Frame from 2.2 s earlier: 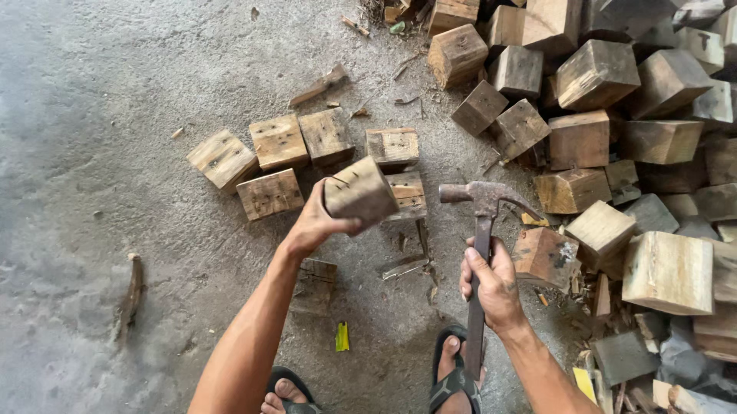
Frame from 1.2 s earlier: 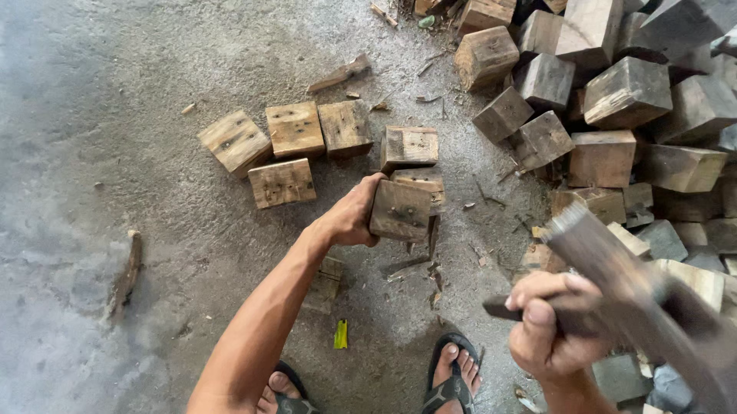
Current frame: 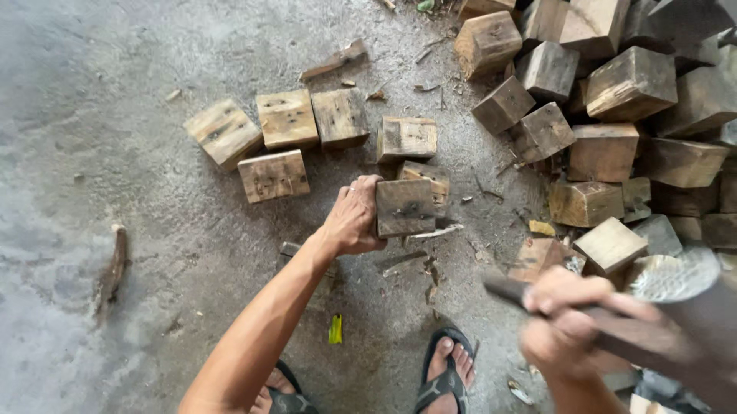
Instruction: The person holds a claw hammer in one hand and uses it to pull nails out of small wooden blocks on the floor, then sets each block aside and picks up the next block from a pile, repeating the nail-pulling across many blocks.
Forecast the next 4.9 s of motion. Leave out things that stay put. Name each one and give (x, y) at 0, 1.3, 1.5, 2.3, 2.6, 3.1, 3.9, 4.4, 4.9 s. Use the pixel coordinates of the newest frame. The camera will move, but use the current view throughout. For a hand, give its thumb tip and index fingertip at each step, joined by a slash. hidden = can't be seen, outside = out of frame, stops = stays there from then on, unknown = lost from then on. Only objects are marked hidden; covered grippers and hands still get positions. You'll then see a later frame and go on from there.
claw hammer: (651, 328) (446, 297) (446, 297) (431, 299) (430, 297) (616, 318) (441, 220) (453, 218) (490, 290)
weathered wooden block with nails: (405, 208) (314, 237) (311, 236) (379, 199) (382, 200) (396, 198) (400, 197) (407, 198) (411, 193)
left hand: (384, 240)/(378, 178) (307, 290)/(289, 243) (318, 271)/(290, 241) (374, 236)/(358, 166) (382, 235)/(356, 167) (389, 234)/(369, 169) (397, 233)/(377, 169) (398, 233)/(378, 170) (396, 223)/(387, 156)
right hand: (546, 298)/(544, 288) (433, 305)/(436, 304) (431, 306)/(434, 302) (416, 306)/(418, 304) (419, 304)/(419, 305) (519, 307)/(531, 301) (436, 241)/(446, 234) (447, 244)/(453, 238) (461, 253)/(455, 256)

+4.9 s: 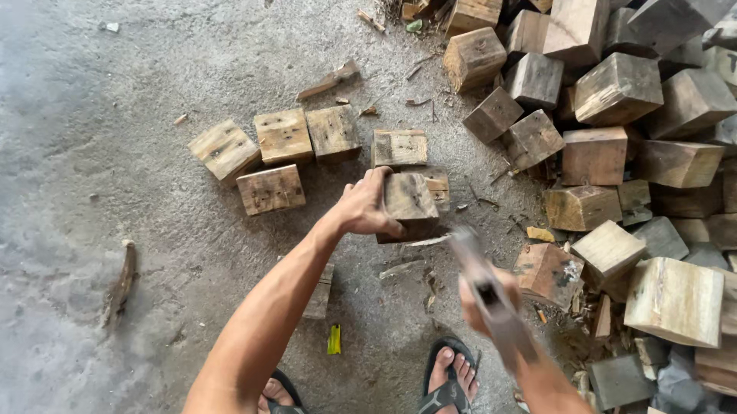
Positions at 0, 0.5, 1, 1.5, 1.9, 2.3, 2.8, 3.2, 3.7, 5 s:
claw hammer: (493, 299) (495, 273) (532, 242) (525, 256) (525, 269) (466, 251) (461, 249) (458, 240) (462, 244) (635, 315)
left hand: (394, 234)/(385, 170) (399, 223)/(387, 160) (403, 232)/(394, 162) (395, 236)/(376, 169) (403, 251)/(387, 184) (401, 255)/(383, 185) (400, 252)/(385, 185) (403, 250)/(386, 182) (406, 251)/(388, 185) (407, 253)/(394, 184)
right hand: (462, 262)/(455, 266) (460, 242)/(455, 220) (488, 258)/(492, 262) (504, 280)/(502, 265) (505, 290)/(504, 275) (452, 262)/(461, 263) (443, 266)/(445, 264) (444, 257)/(450, 260) (449, 259)/(459, 261) (560, 308)/(561, 288)

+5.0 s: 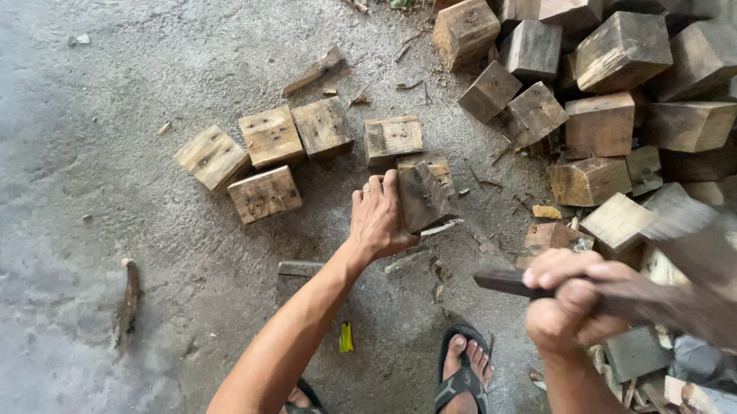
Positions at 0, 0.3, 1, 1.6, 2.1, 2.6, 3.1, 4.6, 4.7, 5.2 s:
claw hammer: (651, 293) (482, 223) (502, 219) (495, 242) (477, 270) (467, 280) (448, 275) (481, 271) (487, 263) (509, 250)
weathered wooden block with nails: (421, 198) (421, 199) (423, 197) (386, 204) (354, 183) (360, 189) (379, 240) (390, 212) (398, 202) (411, 193)
left hand: (411, 240)/(392, 171) (410, 239)/(390, 172) (413, 242)/(390, 171) (402, 234)/(353, 184) (372, 206)/(317, 167) (352, 218)/(341, 170) (368, 264)/(368, 205) (384, 250)/(357, 178) (397, 238)/(366, 173) (405, 229)/(378, 159)
right hand: (571, 290)/(571, 270) (469, 236)/(467, 240) (490, 234)/(483, 243) (486, 251)/(479, 261) (464, 283)/(465, 284) (452, 293)/(455, 296) (442, 292)/(452, 290) (471, 286)/(470, 279) (475, 278)/(474, 272) (491, 268)/(492, 260)

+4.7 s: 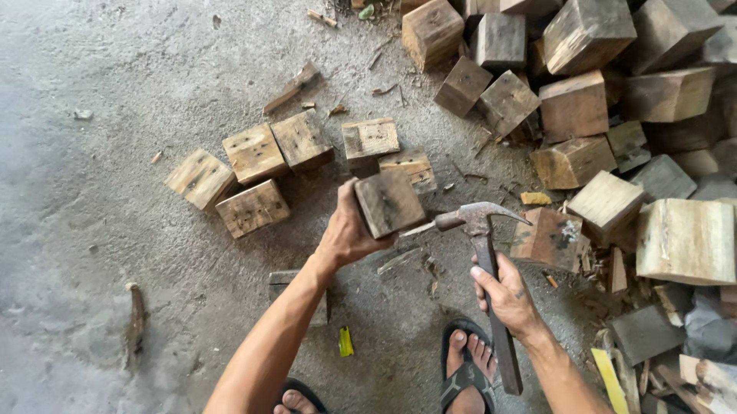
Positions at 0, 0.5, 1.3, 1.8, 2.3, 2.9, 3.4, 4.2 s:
claw hammer: (485, 255) (501, 240) (571, 208) (489, 198) (470, 198) (462, 190) (451, 193) (497, 194)
weathered wooden block with nails: (389, 204) (402, 194) (411, 193) (414, 192) stops
left hand: (392, 239)/(354, 179) (400, 230)/(366, 164) (412, 230)/(378, 168) (413, 222)/(377, 164) (417, 223)/(383, 162) (418, 221)/(377, 161) (417, 226)/(388, 168) (416, 224)/(384, 168)
right hand: (474, 272)/(474, 266) (485, 259)/(486, 252) (511, 251)/(515, 240) (480, 237)/(487, 227) (470, 226)/(478, 215) (462, 212)/(466, 197) (442, 207)/(454, 188) (481, 228)/(483, 219)

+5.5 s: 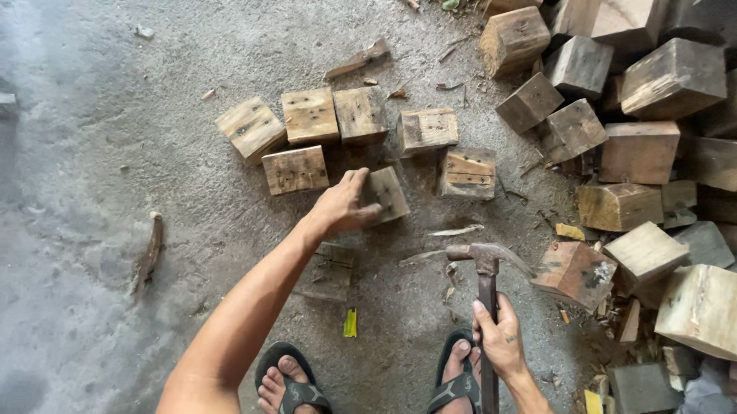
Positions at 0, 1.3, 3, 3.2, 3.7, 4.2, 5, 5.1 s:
claw hammer: (487, 290) (662, 299) (452, 248) (517, 230) (463, 234) (454, 235) (649, 327) (542, 262)
weathered wooden block with nails: (383, 195) (411, 209) (407, 221) (409, 222) (416, 219) stops
left hand: (379, 211)/(364, 167) (387, 241)/(386, 182) (390, 263)/(383, 193) (388, 261)/(386, 195) (389, 251)/(393, 194) (392, 249)/(390, 191) (394, 247)/(391, 190) (394, 242)/(391, 190)
right hand: (475, 304)/(476, 306) (567, 307)/(576, 282) (443, 261)/(453, 261) (502, 256)/(496, 256) (455, 255)/(467, 255) (459, 255)/(469, 246) (617, 328)/(631, 293) (492, 277)/(508, 257)

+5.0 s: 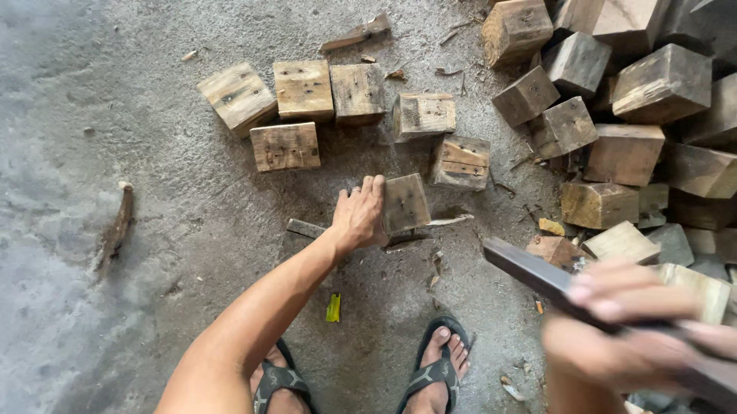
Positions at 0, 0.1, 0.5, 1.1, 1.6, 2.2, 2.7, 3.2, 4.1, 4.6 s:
claw hammer: (628, 322) (526, 255) (521, 223) (496, 272) (475, 244) (430, 241) (426, 234) (424, 234) (473, 237) (440, 238)
weathered wooden block with nails: (404, 204) (405, 202) (410, 200) (399, 216) (385, 211) (387, 213) (391, 213) (389, 212) (395, 225) (392, 226)
left hand: (378, 233)/(378, 175) (378, 228)/(379, 175) (380, 224)/(383, 174) (368, 241)/(391, 176) (357, 232)/(383, 172) (364, 232)/(384, 178) (375, 224)/(393, 178) (375, 223)/(393, 181) (380, 229)/(401, 193) (382, 230)/(402, 193)
right hand: (598, 322)/(613, 290) (477, 268)/(494, 249) (484, 256)/(491, 247) (472, 299)/(480, 289) (453, 275)/(479, 247) (432, 268)/(439, 232) (434, 267)/(440, 228) (437, 266)/(448, 233) (454, 272)/(474, 244) (439, 264)/(450, 230)

